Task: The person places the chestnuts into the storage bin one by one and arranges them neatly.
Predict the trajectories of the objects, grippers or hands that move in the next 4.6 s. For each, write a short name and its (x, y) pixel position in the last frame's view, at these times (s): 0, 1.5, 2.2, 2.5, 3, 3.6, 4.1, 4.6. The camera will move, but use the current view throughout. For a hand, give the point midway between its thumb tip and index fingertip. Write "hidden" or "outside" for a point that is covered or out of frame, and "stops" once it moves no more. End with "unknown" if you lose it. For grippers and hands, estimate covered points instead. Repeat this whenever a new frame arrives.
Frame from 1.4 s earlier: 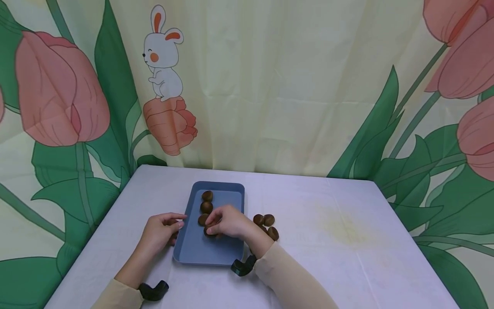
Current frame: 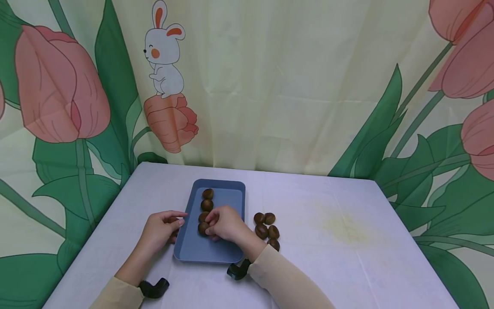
right hand: (207, 231) (219, 225) (232, 226) (239, 227) (256, 227) (275, 229) (280, 232) (279, 233)

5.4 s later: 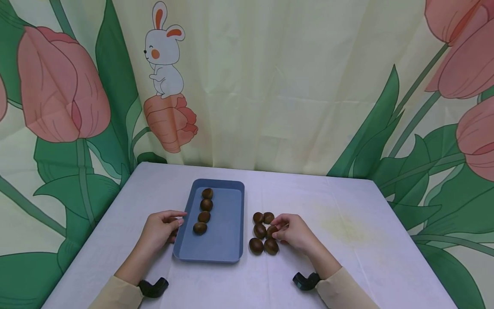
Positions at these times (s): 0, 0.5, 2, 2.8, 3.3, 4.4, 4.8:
brown chestnut: (272, 232) (271, 232) (264, 225) (245, 227) (228, 230) (207, 240) (204, 242)
right hand: (275, 233) (275, 233) (266, 225) (248, 225) (231, 228) (208, 239) (205, 240)

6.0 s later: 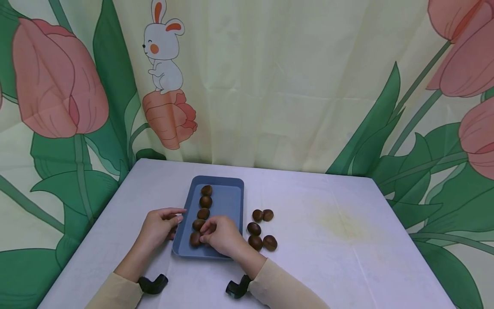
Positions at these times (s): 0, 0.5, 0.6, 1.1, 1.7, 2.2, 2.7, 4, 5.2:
right hand: (202, 239) (205, 236) (206, 235) (208, 235) (219, 232) (232, 229) (250, 227) (275, 238) (272, 245)

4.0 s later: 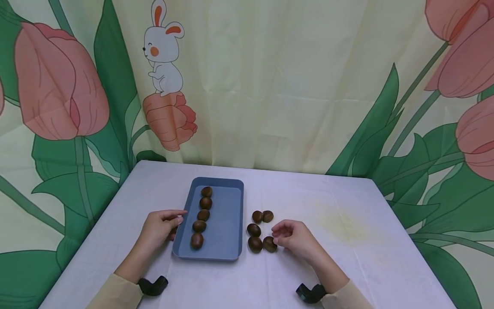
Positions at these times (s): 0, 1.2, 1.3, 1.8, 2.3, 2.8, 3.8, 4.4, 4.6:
brown chestnut: (269, 244) (269, 243) (269, 243) (269, 242) (268, 241) (268, 232) (246, 208) (235, 198) (231, 196)
right hand: (275, 238) (271, 246) (272, 246) (272, 244) (271, 243) (271, 234) (249, 208) (237, 198) (233, 195)

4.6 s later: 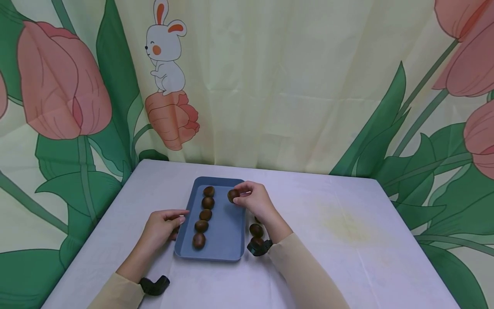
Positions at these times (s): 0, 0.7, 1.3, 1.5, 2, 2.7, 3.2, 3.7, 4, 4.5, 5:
brown chestnut: (234, 196) (229, 192) (217, 198) (217, 198) (214, 200) (214, 199) (221, 197) (224, 195) (225, 195) hidden hidden
right hand: (236, 195) (230, 191) (229, 190) (225, 192) (217, 196) (215, 199) (222, 197) (226, 192) (228, 189) (210, 191) (201, 198)

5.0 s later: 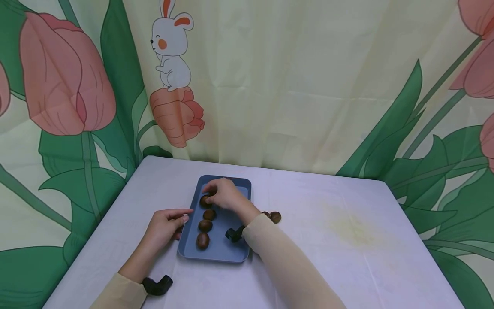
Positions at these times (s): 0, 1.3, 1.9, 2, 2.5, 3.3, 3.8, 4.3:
right hand: (205, 197) (217, 196) (237, 191) (241, 192) (260, 199) (279, 215) (279, 218) (280, 214)

